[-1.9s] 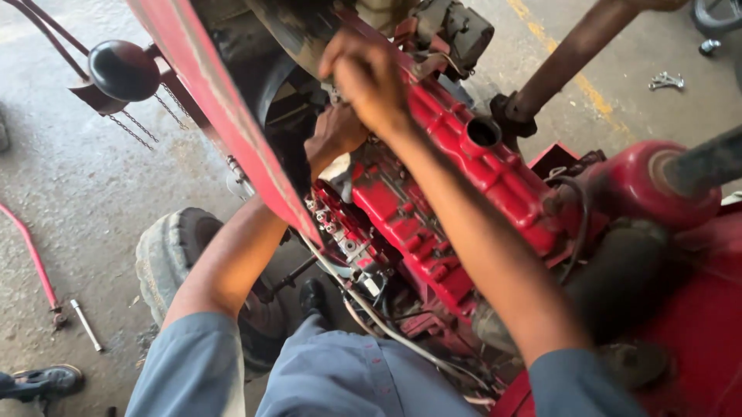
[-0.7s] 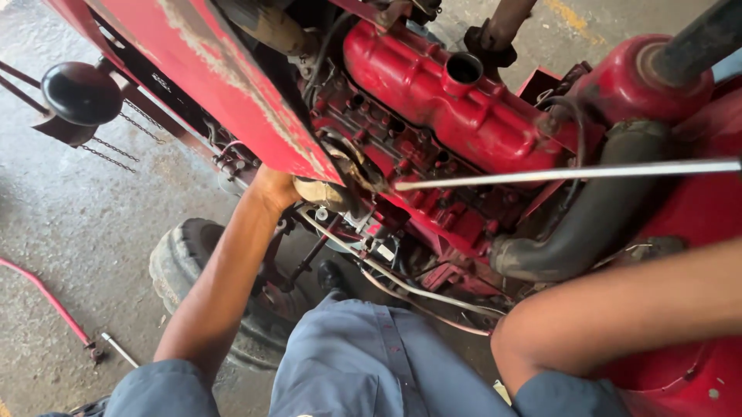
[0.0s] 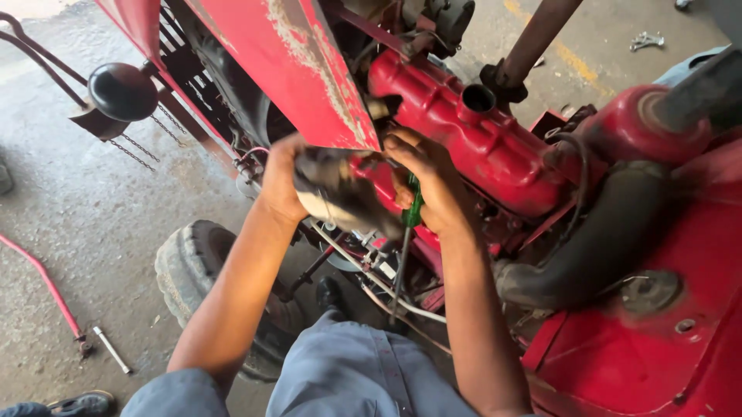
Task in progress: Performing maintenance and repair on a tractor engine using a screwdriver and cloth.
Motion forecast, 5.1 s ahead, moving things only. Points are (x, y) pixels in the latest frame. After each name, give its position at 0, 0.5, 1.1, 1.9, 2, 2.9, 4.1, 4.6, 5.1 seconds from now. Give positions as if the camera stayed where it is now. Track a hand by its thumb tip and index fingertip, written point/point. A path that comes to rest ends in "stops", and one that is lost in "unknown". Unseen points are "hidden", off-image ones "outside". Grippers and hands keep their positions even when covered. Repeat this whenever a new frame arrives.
green-handled screwdriver: (407, 237) (391, 231) (453, 239) (486, 273) (493, 279) (518, 332) (592, 139) (628, 165) (657, 187)
dirty patterned cloth: (342, 197) (377, 171) (379, 192) (434, 212) (436, 211) (417, 231) (436, 193) (438, 188) (428, 181)
left hand: (318, 137)/(339, 134) (337, 196)/(347, 157) (316, 193)/(312, 175) (386, 210)/(390, 189) (390, 190)/(394, 187) (382, 194)/(394, 183) (441, 154)/(452, 130) (445, 168)/(453, 176) (449, 148)/(447, 147)
right hand: (393, 143)/(380, 143) (417, 157)/(400, 143) (476, 177)/(463, 168) (510, 195)/(506, 194) (520, 197)/(516, 197) (499, 249)/(494, 244) outside/(733, 100) unknown

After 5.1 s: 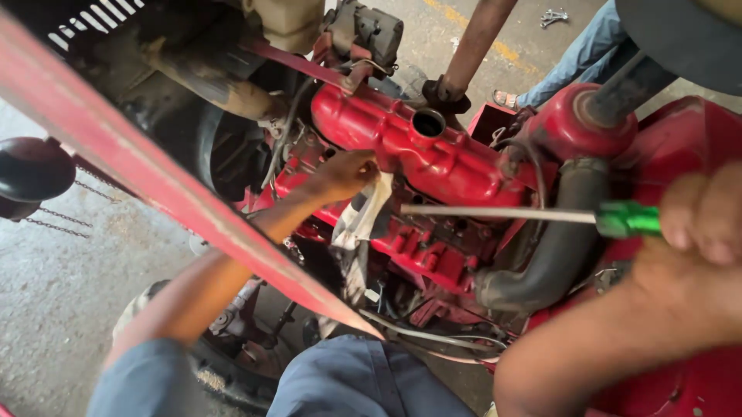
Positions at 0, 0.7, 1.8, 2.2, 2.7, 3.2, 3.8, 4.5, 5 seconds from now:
green-handled screwdriver: (568, 215) (412, 167) (473, 176) (482, 179) (406, 165) (427, 157) (456, 147) (405, 136) (424, 140)
dirty patterned cloth: (364, 218) (348, 230) (328, 208) (334, 204) (330, 212) (315, 213) (334, 217) stops
left hand: (377, 181)/(376, 179) (349, 230)/(329, 210) (328, 168)/(337, 161) (322, 161)/(327, 154) (329, 159)/(335, 155) (361, 155)/(353, 151) (363, 176)/(363, 171) (347, 167)/(351, 159) (342, 155)/(335, 152)
right hand: outside (494, 105)/(473, 113) (633, 119)/(599, 111) (663, 150)/(621, 134) (451, 109)/(439, 107) (363, 101)/(356, 94) (580, 66)/(559, 107) (452, 50)/(436, 64) (506, 49)/(486, 69)

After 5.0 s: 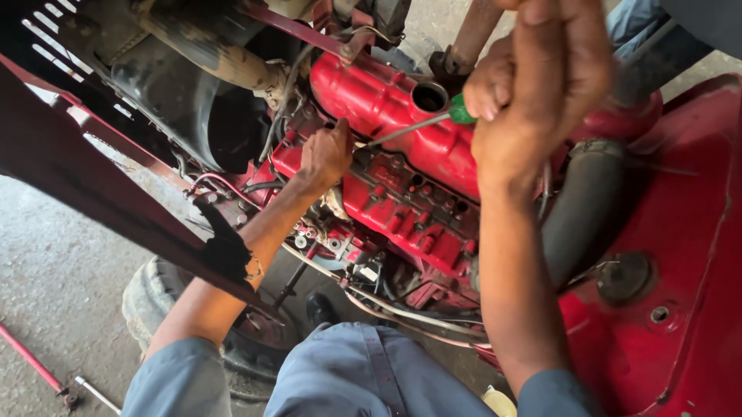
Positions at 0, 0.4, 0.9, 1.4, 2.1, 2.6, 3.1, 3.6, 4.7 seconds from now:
green-handled screwdriver: (435, 119) (421, 123) (402, 126) (404, 118) (407, 102) (379, 116) hidden hidden hidden
dirty patterned cloth: (336, 197) (332, 193) (326, 190) (321, 191) (349, 208) (347, 216) (351, 198) (349, 186) (353, 173)
left hand: (351, 133)/(344, 130) (349, 131)/(345, 128) (358, 133)/(348, 128) (360, 141)/(351, 135) (375, 175)/(372, 170) (381, 179)/(372, 148) (374, 142)/(365, 131) (362, 144)/(359, 143) (366, 122)/(369, 119)
right hand: (539, 6)/(513, 33) (500, 21)/(476, 24) (433, 33)/(415, 41) (334, 77)/(326, 73) (493, 8)/(472, 10) (392, 26)/(378, 21) (358, 57)/(344, 53) (344, 73)/(329, 74) (354, 44)/(339, 47)

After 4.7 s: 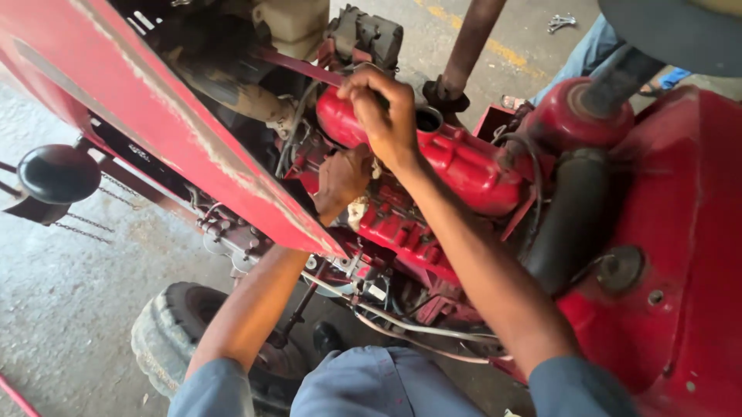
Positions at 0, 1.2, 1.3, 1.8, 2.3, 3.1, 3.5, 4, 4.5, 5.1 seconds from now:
green-handled screwdriver: hidden hidden hidden hidden hidden (461, 160) (481, 237) (507, 336) (491, 319) (530, 318)
dirty patterned cloth: (359, 208) (346, 228) (344, 228) (356, 222) (347, 227) (402, 195) (370, 263) (405, 250) (411, 236) (435, 235)
left hand: (369, 162)/(372, 159) (366, 193)/(364, 185) (368, 190)/(363, 187) (365, 182)/(363, 177) (364, 190)/(360, 186) (423, 180)/(411, 170) (388, 211)/(393, 212) (399, 187)/(407, 192) (384, 188)/(385, 193) (427, 212)/(443, 197)
right hand: (361, 98)/(349, 102) (334, 158)/(322, 155) (353, 143)/(338, 141) (317, 116)/(307, 120) (362, 134)/(353, 133) (553, 78)/(524, 94) unknown

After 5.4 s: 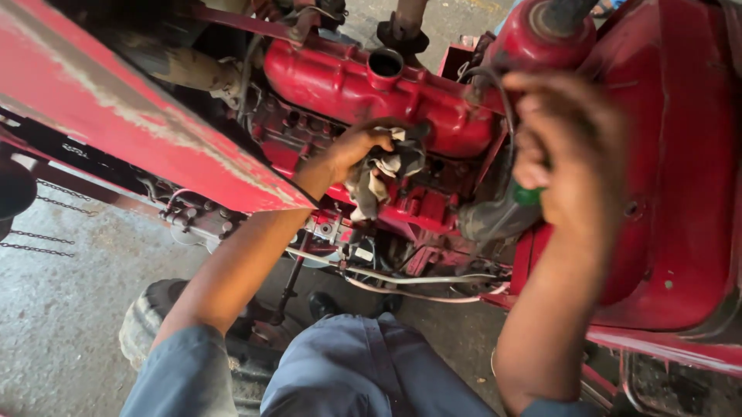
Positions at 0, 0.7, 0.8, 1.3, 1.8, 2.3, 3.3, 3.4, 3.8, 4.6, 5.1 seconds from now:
green-handled screwdriver: (518, 214) (527, 175) (510, 157) (425, 144) (397, 153) hidden hidden hidden hidden hidden hidden
dirty patterned cloth: (383, 171) (380, 174) (379, 175) (360, 193) (348, 195) (343, 198) (363, 194) (361, 200) (351, 201) (365, 181) (358, 184)
left hand: (390, 146)/(409, 128) (380, 135)/(380, 114) (380, 135)/(379, 114) (380, 136)/(379, 122) (377, 140)/(380, 130) (366, 155)/(366, 143) (385, 156)/(379, 153) (376, 160)/(373, 155) (380, 168)/(379, 164) (397, 150)/(398, 139) (399, 147)/(396, 139)
right hand: (533, 107)/(516, 91) (715, 119)/(676, 95) (666, 98)/(643, 77) (472, 96)/(455, 86) (420, 119)/(406, 115) (334, 91)/(320, 94) (348, 97)/(335, 99) (335, 115)/(324, 117) (381, 160)/(370, 162) (413, 57)/(399, 68) (416, 40)/(406, 67)

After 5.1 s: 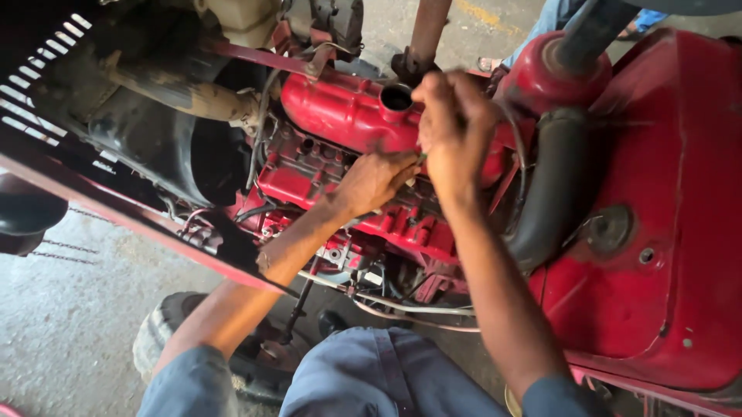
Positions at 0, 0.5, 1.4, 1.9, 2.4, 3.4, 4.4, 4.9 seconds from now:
dirty patterned cloth: (373, 210) (361, 210) (353, 222) (365, 220) (350, 232) (360, 217) (387, 215) (419, 232)
left hand: (416, 174)/(414, 165) (382, 178)/(383, 172) (382, 176)/(385, 170) (383, 191)/(389, 180) (380, 191)/(387, 176) (389, 179)/(396, 169) (404, 173)/(411, 176) (432, 184)/(444, 192)
right hand: (437, 80)/(427, 105) (414, 98)/(408, 124) (422, 84)/(405, 113) (395, 82)/(384, 101) (416, 179)/(404, 179) (408, 122)/(400, 137) unknown

